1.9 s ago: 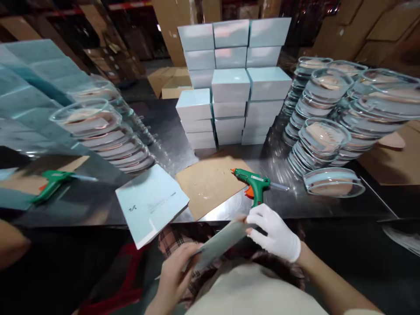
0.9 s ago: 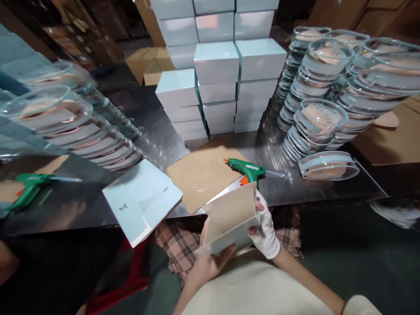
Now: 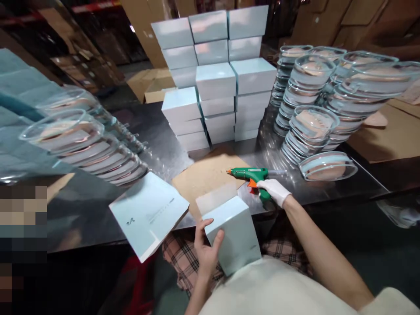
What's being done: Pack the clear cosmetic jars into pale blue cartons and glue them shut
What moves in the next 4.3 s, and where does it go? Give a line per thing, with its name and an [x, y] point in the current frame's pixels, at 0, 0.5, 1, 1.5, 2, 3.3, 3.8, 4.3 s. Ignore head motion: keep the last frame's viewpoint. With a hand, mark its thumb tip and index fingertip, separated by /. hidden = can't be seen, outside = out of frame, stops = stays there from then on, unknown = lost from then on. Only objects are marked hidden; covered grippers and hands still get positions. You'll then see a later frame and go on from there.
pale blue carton: [233, 234] [240, 228] [241, 229] [237, 231] [240, 231] hidden [254, 207] [238, 201]
green hot glue gun: [253, 177] [277, 209] [265, 212] [253, 174] stops
clear cosmetic jar pack: [327, 166] [327, 166] [327, 166] [327, 166] [327, 166] [322, 164] [321, 161] [236, 203]
left hand: [219, 230]/[212, 223] [232, 216]/[225, 210] [233, 220]/[226, 213] [224, 222]/[216, 215] [224, 221]/[207, 209] unknown
right hand: [253, 184]/[258, 188] [261, 215]/[261, 210] [261, 218]/[264, 219] [253, 174]/[251, 185] [253, 195]/[240, 194] [320, 159]/[323, 155] [343, 129]/[306, 137] [292, 198]/[273, 172]

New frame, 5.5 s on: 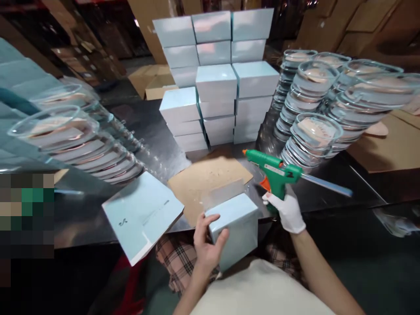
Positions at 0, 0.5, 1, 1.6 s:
green hot glue gun: [276, 171] [254, 230] [255, 204] [255, 177]
left hand: [223, 229]/[216, 219] [233, 221]/[226, 212] [219, 222]/[214, 215] [214, 222]/[203, 211]
right hand: [265, 191]/[266, 194] [250, 233]/[259, 238] unknown

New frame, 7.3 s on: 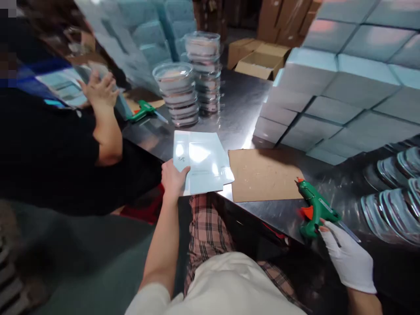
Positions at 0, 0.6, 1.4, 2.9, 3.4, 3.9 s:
green hot glue gun: [316, 207] [316, 207] [316, 207] hidden hidden [322, 214]
pale blue carton: [200, 162] [287, 242] [256, 245] [279, 244] [288, 248] [279, 245]
left hand: [190, 165]/[176, 160] [260, 232]/[265, 227] [238, 249]/[248, 226] [273, 228]/[269, 217] [287, 234]/[284, 224] [272, 227]/[267, 215]
right hand: [323, 227]/[322, 220] [330, 237]/[328, 229] [328, 284]/[311, 255] unknown

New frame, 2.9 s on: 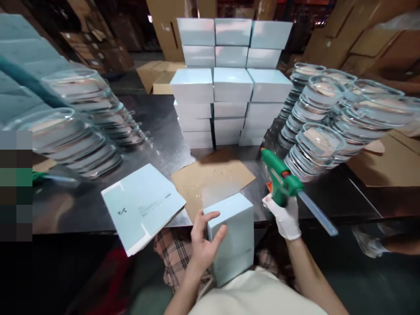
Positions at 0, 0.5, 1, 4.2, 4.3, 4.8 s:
pale blue carton: [231, 236] [237, 235] [231, 237] hidden hidden [220, 208]
left hand: [221, 226]/[217, 218] [232, 224]/[229, 216] [218, 227]/[214, 218] unknown

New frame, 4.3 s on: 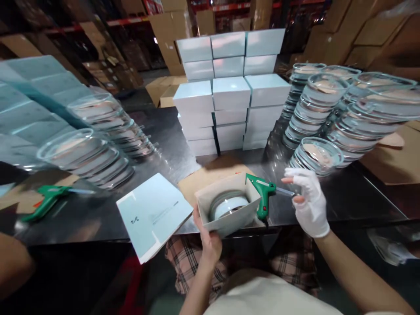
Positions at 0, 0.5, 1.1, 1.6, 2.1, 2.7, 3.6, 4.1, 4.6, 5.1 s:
green hot glue gun: [263, 191] [263, 191] [263, 184] [271, 234] [279, 209] [258, 186] stops
pale blue carton: hidden [224, 213] [231, 227] [241, 233] [237, 233] [240, 235] [224, 229] [289, 77] [270, 71] [270, 72]
pale blue carton: [154, 215] [154, 215] [154, 215] [154, 215] [154, 215] [154, 215] [154, 215] [154, 215] [152, 211] [219, 240]
right hand: [288, 200]/[276, 182] [245, 195]/[251, 181] [263, 195]/[265, 196] [261, 237]/[264, 236] [269, 221]/[274, 222] [249, 194]/[247, 190] unknown

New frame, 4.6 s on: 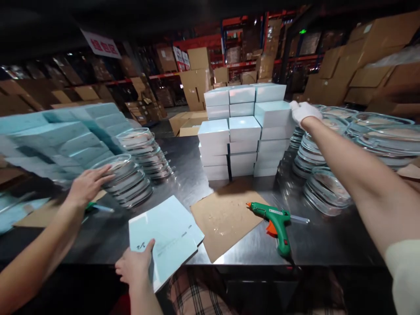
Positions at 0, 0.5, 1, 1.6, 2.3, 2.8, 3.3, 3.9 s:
green hot glue gun: [274, 219] [274, 219] [274, 219] [274, 219] [272, 216] [280, 205] [278, 210] [275, 216]
pale blue carton: [163, 238] [235, 274] [242, 309] [244, 262] [239, 291] [244, 284] [255, 275] [248, 280]
left hand: [150, 236]/[128, 248] [220, 269]/[219, 262] outside/[233, 267] [238, 289]/[218, 259] [230, 289]/[224, 277] [231, 256]/[226, 250] [246, 253]/[242, 247] [233, 256]/[228, 251]
right hand: [325, 80]/[303, 93] [252, 232]/[247, 224] [265, 313]/outside [269, 264]/[267, 230] [274, 237]/[275, 231] [278, 225]/[282, 220] unknown

